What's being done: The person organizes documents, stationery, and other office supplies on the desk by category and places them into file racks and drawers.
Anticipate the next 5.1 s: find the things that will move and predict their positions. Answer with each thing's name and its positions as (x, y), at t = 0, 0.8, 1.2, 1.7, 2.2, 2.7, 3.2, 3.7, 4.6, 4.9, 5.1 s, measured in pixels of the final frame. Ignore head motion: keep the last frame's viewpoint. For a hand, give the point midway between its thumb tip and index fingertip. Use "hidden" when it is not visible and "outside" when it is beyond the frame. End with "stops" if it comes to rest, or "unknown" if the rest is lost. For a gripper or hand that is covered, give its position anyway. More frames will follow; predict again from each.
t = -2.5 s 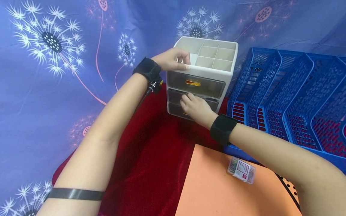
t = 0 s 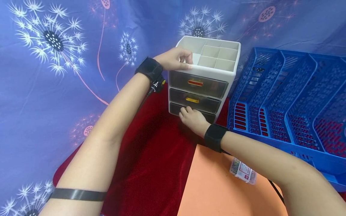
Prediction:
translucent drawer with gold handle: (192, 113) (191, 116) (191, 117) (189, 119) (188, 122) (187, 124) stops
right hand: (189, 114) (187, 119) (187, 122) (184, 124) (184, 128) (181, 133) (183, 141) (207, 150) (241, 171) (247, 174) (248, 175)

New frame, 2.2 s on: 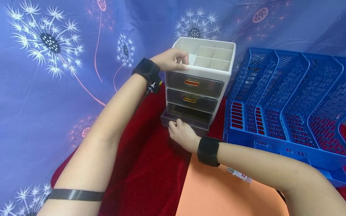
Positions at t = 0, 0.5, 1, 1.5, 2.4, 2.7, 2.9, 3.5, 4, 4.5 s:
clear box of paper clips: (240, 175) (240, 175) hidden hidden (241, 166) (241, 168) (241, 168) (238, 168) (233, 162) (221, 145)
right hand: (181, 128) (179, 132) (181, 140) (204, 149) (237, 169) (244, 172) (245, 173) (243, 173) (238, 167) (227, 149)

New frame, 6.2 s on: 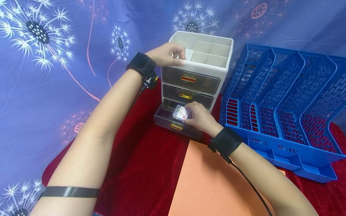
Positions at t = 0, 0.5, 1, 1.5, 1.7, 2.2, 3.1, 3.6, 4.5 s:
right hand: (187, 115) (186, 117) (185, 119) (185, 119) (185, 119) (184, 118) (172, 128) (175, 130) (175, 128)

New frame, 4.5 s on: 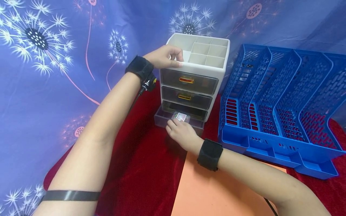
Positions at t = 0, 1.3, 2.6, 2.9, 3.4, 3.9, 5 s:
translucent drawer with gold handle: (179, 121) (183, 113) stops
right hand: (175, 129) (181, 117) (182, 113) (181, 116) (175, 133) (184, 151) (245, 185)

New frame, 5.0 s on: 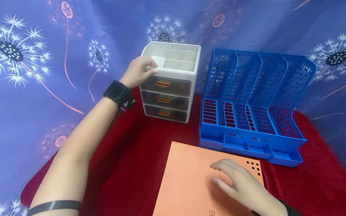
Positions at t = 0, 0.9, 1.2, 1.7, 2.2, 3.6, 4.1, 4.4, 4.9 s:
orange file folder: (209, 189) (209, 189) (209, 189) (209, 189) (209, 189) (209, 189) (209, 181) (216, 164) (211, 153)
left hand: (159, 69) (154, 95) (160, 120) (168, 156) (168, 166) (167, 167) (165, 151) (167, 131) (166, 125)
right hand: (216, 176) (266, 181) (271, 186) (272, 191) (270, 194) (266, 194) unknown

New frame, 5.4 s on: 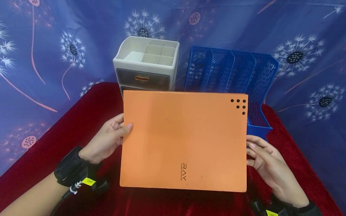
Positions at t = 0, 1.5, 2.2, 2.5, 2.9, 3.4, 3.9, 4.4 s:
orange file folder: (184, 141) (219, 144) (217, 144) (207, 148) (203, 154) (203, 153) (199, 158) (200, 159)
left hand: (136, 121) (154, 139) (162, 145) (160, 148) (158, 152) (161, 151) (158, 153) (159, 155)
right hand: (253, 142) (267, 170) (264, 165) (254, 168) (251, 170) (248, 166) (246, 161) (246, 158)

